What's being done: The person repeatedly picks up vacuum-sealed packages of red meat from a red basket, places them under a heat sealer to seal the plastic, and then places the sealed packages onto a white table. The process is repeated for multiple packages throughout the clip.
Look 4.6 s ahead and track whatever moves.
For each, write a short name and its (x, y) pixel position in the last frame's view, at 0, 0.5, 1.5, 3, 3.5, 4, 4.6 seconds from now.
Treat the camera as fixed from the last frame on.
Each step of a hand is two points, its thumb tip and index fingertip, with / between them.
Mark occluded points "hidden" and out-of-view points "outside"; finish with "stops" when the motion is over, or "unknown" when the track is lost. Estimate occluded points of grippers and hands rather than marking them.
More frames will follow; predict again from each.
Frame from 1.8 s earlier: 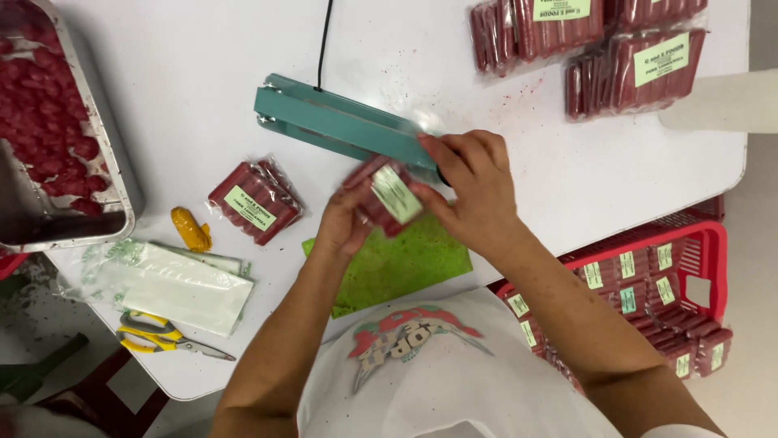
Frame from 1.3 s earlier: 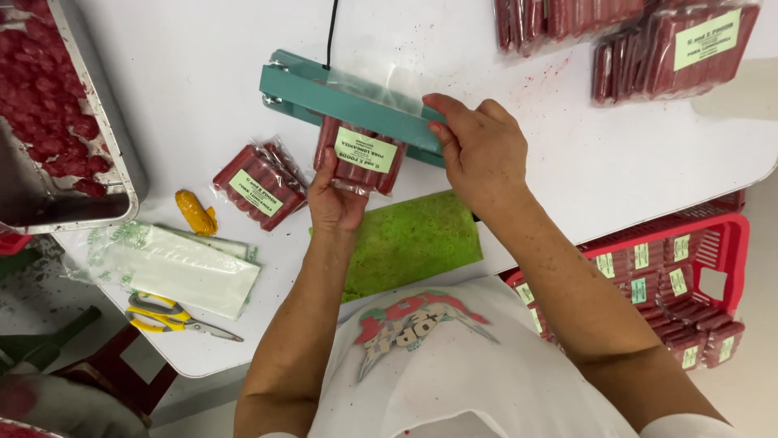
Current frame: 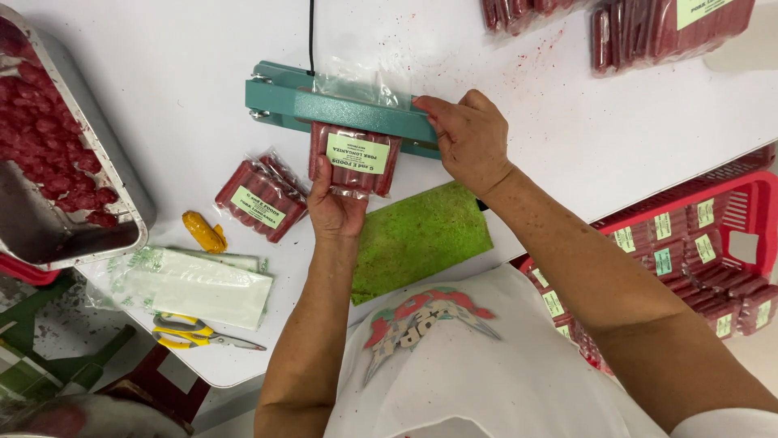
teal heat sealer: (346, 112) (345, 113) (365, 126) (365, 126) (346, 122) (344, 118) (347, 111)
labelled pack of red sausages: (355, 157) (354, 158) (304, 259) (253, 210) stops
labelled pack of red sausages: (705, 19) (705, 19) (705, 19) (489, 260) (410, 211) (359, 163) (359, 162)
left hand: (321, 156)/(335, 142) (323, 162)/(331, 146) (252, 262)/(273, 236) (457, 244)/(471, 217) (399, 195)/(397, 172) (337, 159)/(335, 134) (334, 157)/(341, 138)
right hand: (433, 118)/(419, 104) (432, 119)/(418, 104) (364, 299)/(334, 253) (549, 281)/(559, 246) (417, 160)/(421, 145) (429, 124)/(430, 127) (430, 123)/(431, 127)

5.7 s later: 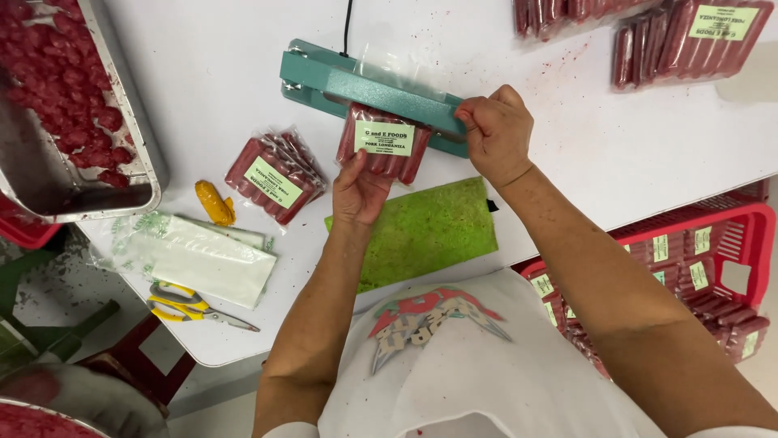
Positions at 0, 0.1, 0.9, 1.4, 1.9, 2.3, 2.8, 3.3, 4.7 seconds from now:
labelled pack of red sausages: (384, 144) (384, 143) (335, 256) (267, 186) stops
labelled pack of red sausages: (717, 36) (717, 36) (717, 36) (717, 36) (706, 58) (502, 233) (421, 224) (377, 138) (375, 138)
left hand: (360, 153)/(361, 141) (365, 150)/(364, 137) (298, 255)/(322, 204) (244, 177)/(215, 180) (314, 199)/(294, 181) (488, 230)/(506, 210) (436, 231)/(423, 206) (358, 143)/(366, 140) (362, 135)/(364, 124)
right hand: (458, 111)/(458, 117) (458, 111)/(459, 118) (367, 289)/(353, 233) (664, 114)/(685, 85) (734, 52)/outside (538, 255)/(558, 238) (448, 157)/(454, 133) (450, 115)/(448, 104) (464, 101)/(447, 96)

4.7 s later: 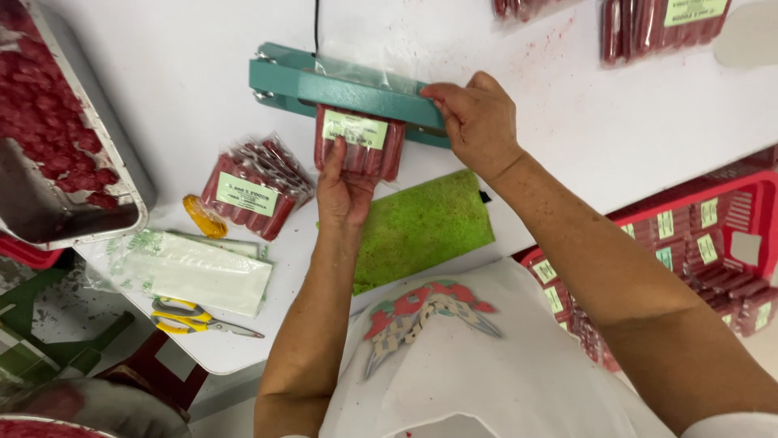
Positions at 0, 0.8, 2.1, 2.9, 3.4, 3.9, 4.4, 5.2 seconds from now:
teal heat sealer: (350, 96) (363, 91) (369, 97) stops
labelled pack of red sausages: (359, 141) (354, 148) (244, 211) (641, 338) (598, 377) (609, 367) (612, 376) (612, 376)
stack of red sausage packs: (257, 186) (257, 186) (254, 196) (620, 301) (595, 369) (602, 360) (606, 366) (606, 366)
left hand: (343, 141)/(345, 128) (348, 153)/(344, 146) (218, 203)/(237, 194) (626, 343)/(626, 268) (614, 395)/(617, 367) (612, 374)/(589, 328) (556, 325)/(562, 304) outside
right hand: (443, 98)/(425, 94) (434, 107)/(425, 102) (216, 185)/(251, 164) (656, 341)/(670, 307) (609, 397)/(598, 373) (618, 383)/(600, 356) (616, 404)/(606, 388) outside/(509, 384)

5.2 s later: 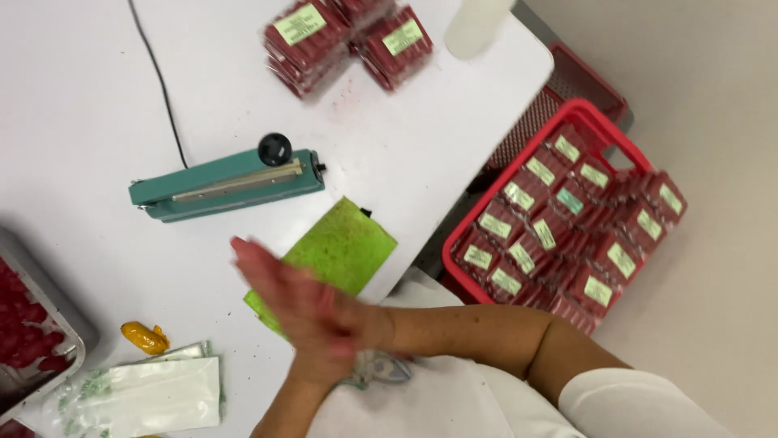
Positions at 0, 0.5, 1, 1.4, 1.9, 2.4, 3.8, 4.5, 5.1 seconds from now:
teal heat sealer: (226, 183) (226, 183) (226, 183) (226, 183) (243, 179) (240, 182) (232, 180) stops
labelled pack of red sausages: (399, 44) (399, 44) (403, 53) (355, 170) (288, 232) (249, 207) (239, 205) (241, 208) (278, 222)
left hand: (328, 348)/(286, 255) (301, 257)/(271, 229) (341, 237)/(342, 222) (333, 163)/(354, 154) (269, 217)/(277, 213) (211, 214)/(229, 202) (203, 210)/(221, 199) (220, 212)/(219, 206) (268, 221)/(260, 214)
right hand: (324, 299)/(253, 248) (379, 61)/(371, 34) (404, 33)/(418, 20) (359, 158)/(374, 144) (239, 168)/(226, 139) (236, 142)/(236, 142) (255, 145)/(248, 152) (261, 147)/(250, 152) (284, 193)/(271, 161)

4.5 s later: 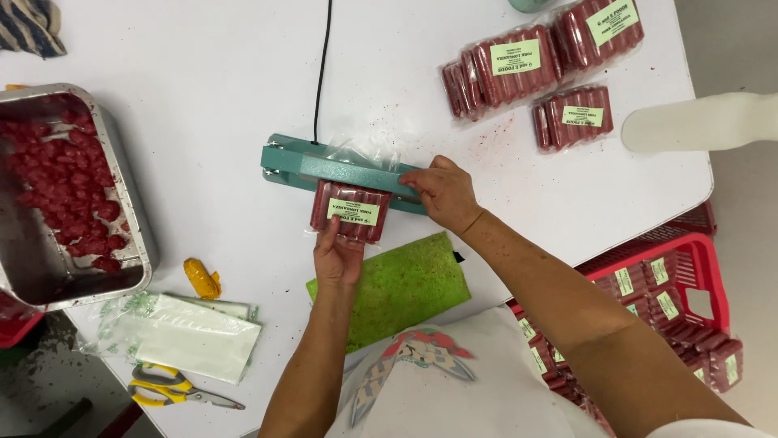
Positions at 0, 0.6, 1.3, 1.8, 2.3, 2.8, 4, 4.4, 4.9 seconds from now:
labelled pack of red sausages: (350, 213) (404, 279) (502, 231) (499, 228) (495, 226) stops
labelled pack of red sausages: (580, 116) (580, 116) (584, 112) (527, 223) (432, 281) (354, 209) stops
left hand: (333, 215)/(331, 203) (393, 269)/(383, 251) (500, 261)/(495, 222) (510, 206)/(512, 201) (437, 271)/(433, 258) (327, 211)/(332, 204) (327, 208)/(330, 198) (327, 210)/(330, 201) (332, 212)/(332, 203)
right hand: (414, 181)/(400, 180) (443, 276)/(447, 238) (584, 108)/(641, 81) (549, 254)/(563, 242) (437, 220)/(434, 192) (410, 176)/(410, 176) (413, 168)/(412, 171) stops

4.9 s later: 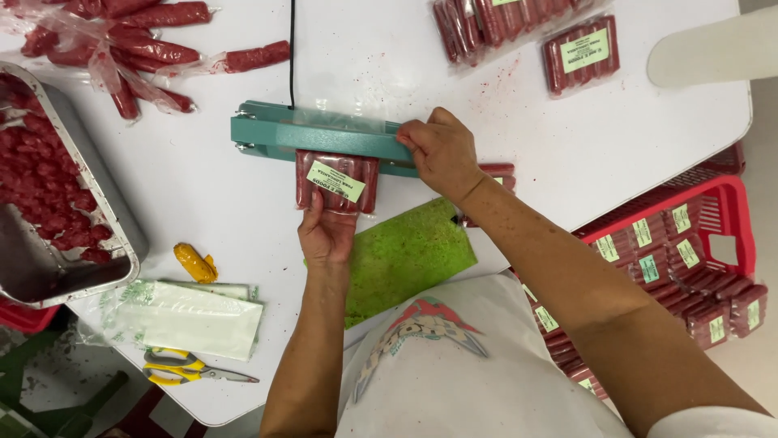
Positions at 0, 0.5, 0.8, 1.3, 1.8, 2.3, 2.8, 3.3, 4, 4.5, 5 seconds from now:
labelled pack of red sausages: (336, 183) (413, 248) (484, 234) (496, 193) stops
labelled pack of red sausages: (581, 54) (581, 54) (581, 54) (577, 56) (570, 176) (437, 250) (339, 181) (338, 178) (336, 181) stops
left hand: (316, 189)/(315, 179) (406, 253)/(398, 210) (499, 236)/(479, 202) (504, 181)/(470, 151) (537, 211)/(521, 183) (433, 240)/(433, 226) (303, 189)/(307, 176) (303, 178)/(304, 166) (302, 177)/(305, 160) (303, 181)/(303, 164) (315, 186)/(306, 170)
right hand: (403, 134)/(400, 139) (450, 250)/(457, 204) (503, 234)/(513, 203) (597, 53)/(652, 30) (588, 184)/(598, 170) (540, 170)/(549, 154) (387, 154)/(386, 144) (405, 128)/(409, 130) (401, 126)/(404, 130) (403, 128)/(406, 131) (406, 132)/(406, 137)

